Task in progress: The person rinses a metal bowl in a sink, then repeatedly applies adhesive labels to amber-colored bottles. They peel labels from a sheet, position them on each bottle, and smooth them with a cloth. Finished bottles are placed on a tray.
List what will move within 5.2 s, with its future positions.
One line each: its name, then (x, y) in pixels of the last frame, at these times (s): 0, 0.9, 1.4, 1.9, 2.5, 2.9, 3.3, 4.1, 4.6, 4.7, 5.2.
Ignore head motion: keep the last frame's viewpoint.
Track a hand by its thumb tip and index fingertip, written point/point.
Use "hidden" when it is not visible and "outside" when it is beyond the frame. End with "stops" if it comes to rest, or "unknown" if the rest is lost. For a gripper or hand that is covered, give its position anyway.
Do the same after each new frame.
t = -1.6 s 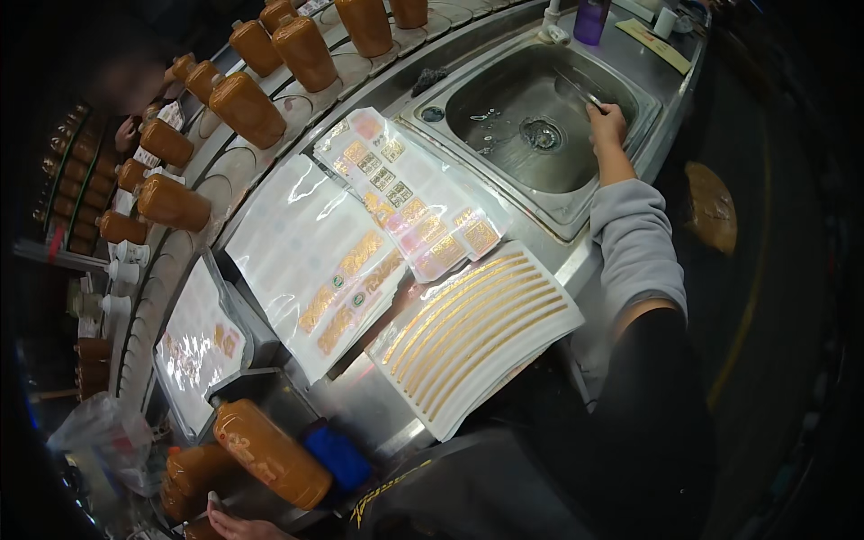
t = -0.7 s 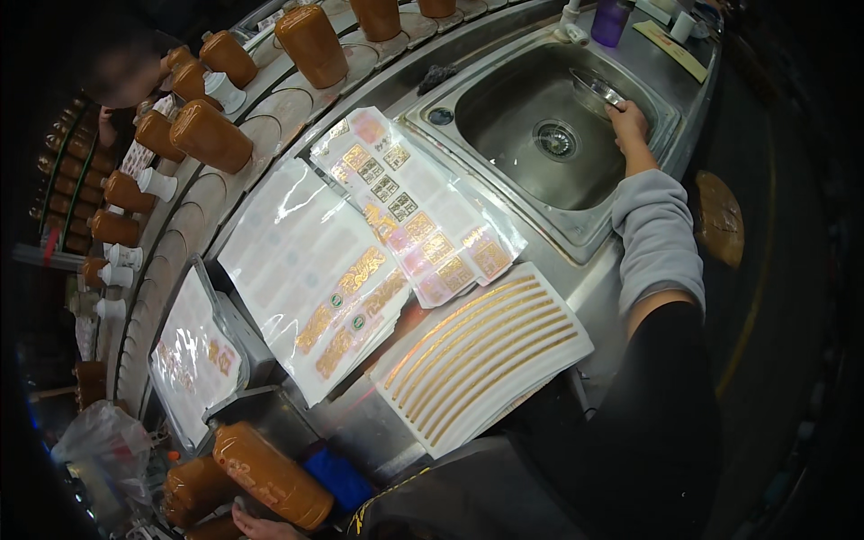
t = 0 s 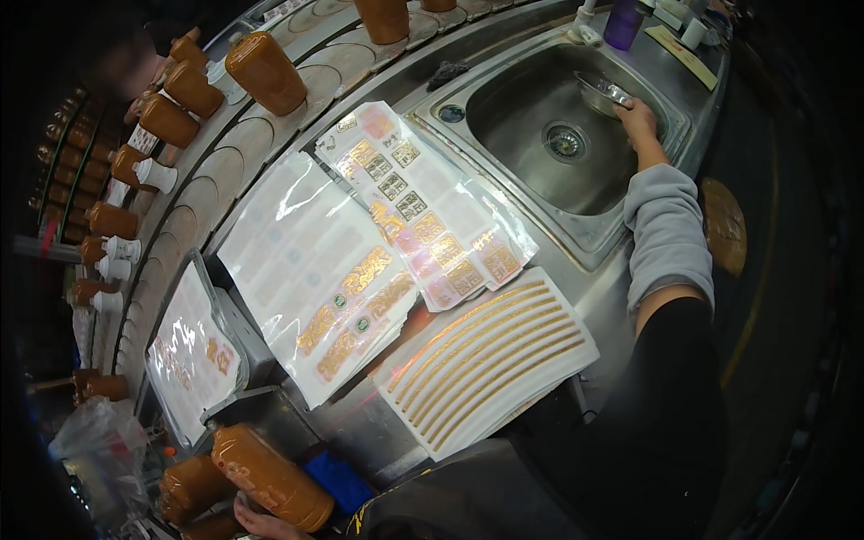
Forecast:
metal bowl: (602, 93) (573, 76) (571, 73) (515, 39) (521, 39) (614, 89) (587, 89) (478, 60) (600, 115) (596, 122) (555, 137)
right hand: (612, 104)/(623, 105) (582, 91)/(591, 82) (581, 91)/(589, 82) (554, 64)/(551, 51) (568, 47)/(566, 42) (637, 111)/(635, 100) (609, 112)/(609, 101) (527, 52)/(523, 46) (651, 136)/(644, 126) (646, 143)/(640, 134) (598, 151)/(593, 142)

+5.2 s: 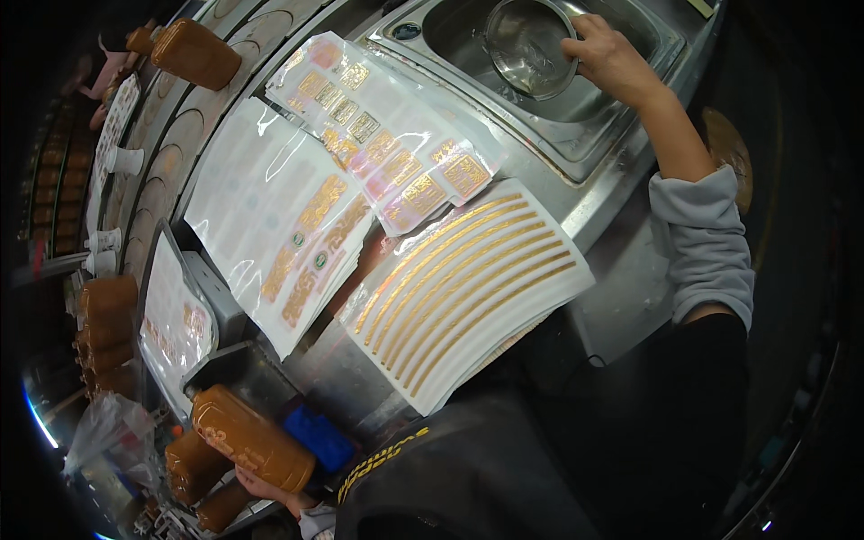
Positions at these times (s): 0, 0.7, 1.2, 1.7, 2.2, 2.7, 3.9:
metal bowl: (532, 47) (531, 53) (521, 38) (522, 11) (518, 1) (522, 0) outside
right hand: (583, 61)/(575, 51) (573, 69)/(566, 59) (564, 60)/(564, 48) (563, 42)/(567, 30) (561, 33)/(563, 20) (562, 33)/(564, 19) outside

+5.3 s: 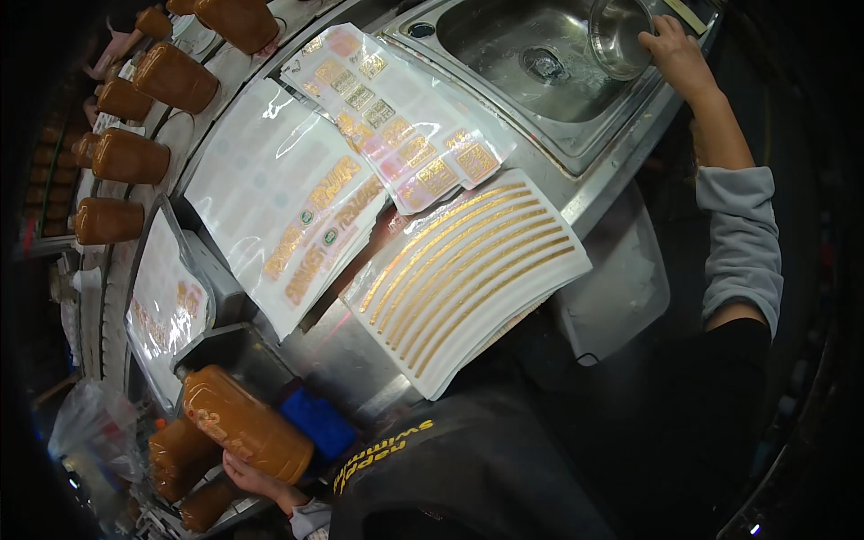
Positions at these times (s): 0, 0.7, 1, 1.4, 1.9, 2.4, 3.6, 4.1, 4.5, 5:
metal bowl: (621, 35) (591, 25) (595, 23) (614, 24) (615, 43) (601, 49) outside outside outside (609, 17)
right hand: (661, 48)/(652, 38) (631, 40)/(629, 36) (635, 32)/(629, 27) (647, 41)/(645, 30) (643, 61)/(638, 51) (626, 66)/(625, 55) (554, 4)/outside outside (638, 15)/(642, 4) (642, 54)/(645, 41)

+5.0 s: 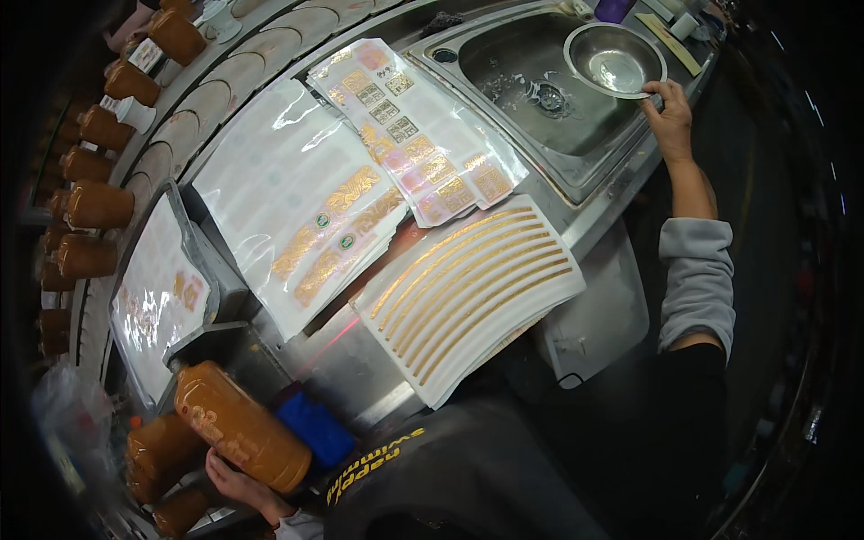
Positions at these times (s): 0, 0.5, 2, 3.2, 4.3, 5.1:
metal bowl: (616, 61) (475, 12) (611, 78) (496, 17) (544, 80) hidden
white plastic waste bin: (599, 316) (599, 316) (599, 316) (599, 316) (599, 316) (577, 317)
left hand: (210, 458)/(213, 446) (212, 459)/(215, 447) (205, 452)/(206, 440) (214, 457)/(217, 445) (210, 455)/(212, 443) (206, 443)/(208, 428)
right hand: (642, 96)/(646, 85) (520, 21)/(518, 13) (599, 85)/(603, 96) (538, 49)/(536, 37) (560, 101)/(568, 90) (652, 253)/(647, 242)

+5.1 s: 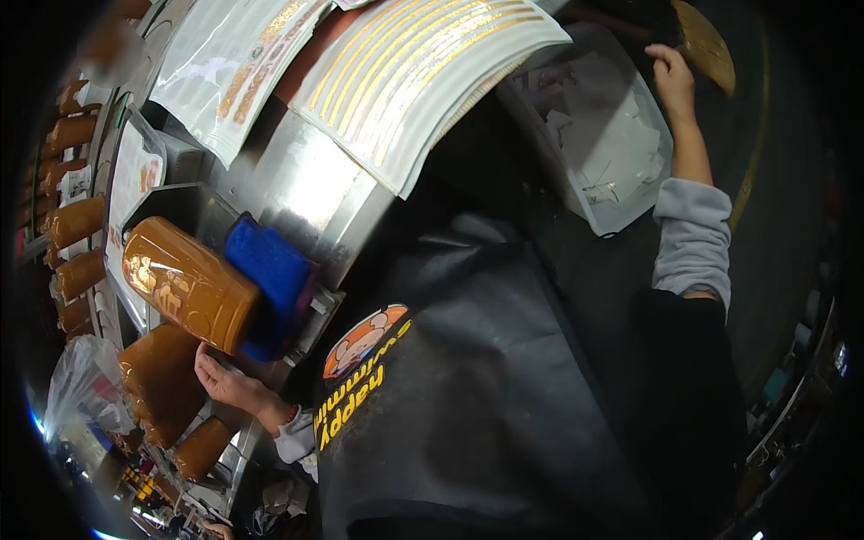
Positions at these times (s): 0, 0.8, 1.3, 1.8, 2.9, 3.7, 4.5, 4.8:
white plastic waste bin: (591, 128) (602, 152) stops
left hand: (200, 355)/(203, 339) (247, 362)/(224, 351) (225, 349)/(202, 334) (221, 327)/(193, 309) (184, 300)/(151, 274) (173, 283)/(139, 259) (180, 280)/(146, 256) (194, 281)/(160, 259)
right hand: (660, 59)/(649, 47) (562, 244)/(564, 248) (543, 285)/(542, 284) (525, 221)/(524, 210) (511, 220)/(515, 203) (506, 210)/(510, 205) (511, 217)/(513, 204) (521, 208)/(531, 184)

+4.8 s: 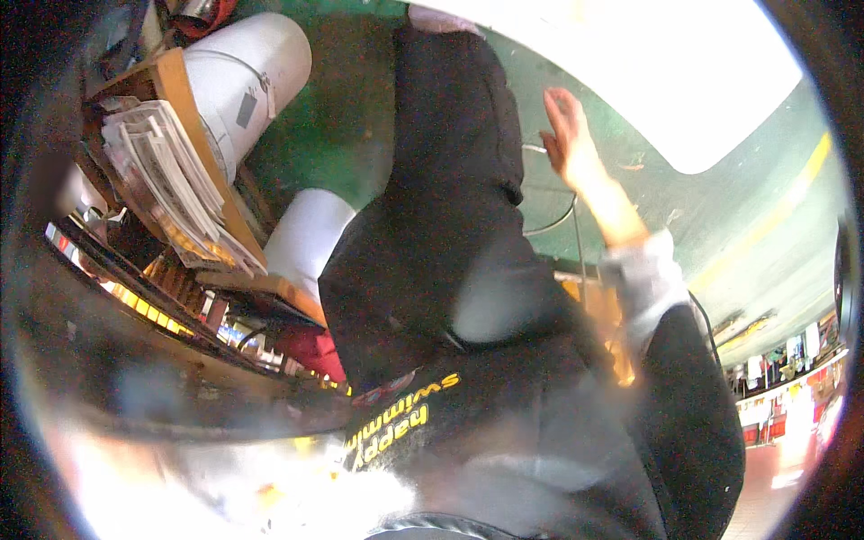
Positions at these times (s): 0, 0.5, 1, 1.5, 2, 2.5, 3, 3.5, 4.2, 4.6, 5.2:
white plastic waste bin: (661, 61) (634, 1) outside (396, 452) stops
small white cloth: hidden hidden hidden (350, 433) (349, 422) (338, 407) (298, 431) hidden hidden (277, 498) (267, 519)
dark green scraper: hidden hidden hidden hidden hidden hidden hidden outside (231, 493) (267, 508) (243, 512)
translucent decal label: hidden hidden hidden hidden hidden hidden hidden hidden (279, 431) (287, 502) (287, 519)
left hand: (284, 458)/(263, 454) (324, 440)/(306, 438) (347, 424)/(333, 420) (364, 429)/(347, 425) (361, 427)/(340, 428) (359, 417)/(337, 413) (299, 438)/(282, 427) (283, 443)/(268, 421) (296, 434)/(295, 430) (296, 501)/(293, 495) (282, 520)/(280, 514)
right hand: (550, 130)/(551, 91) (597, 60)/(600, 48) (600, 85)/(591, 73) (538, 89)/(524, 62) (289, 476)/(259, 473) (246, 467)/(218, 444) unknown

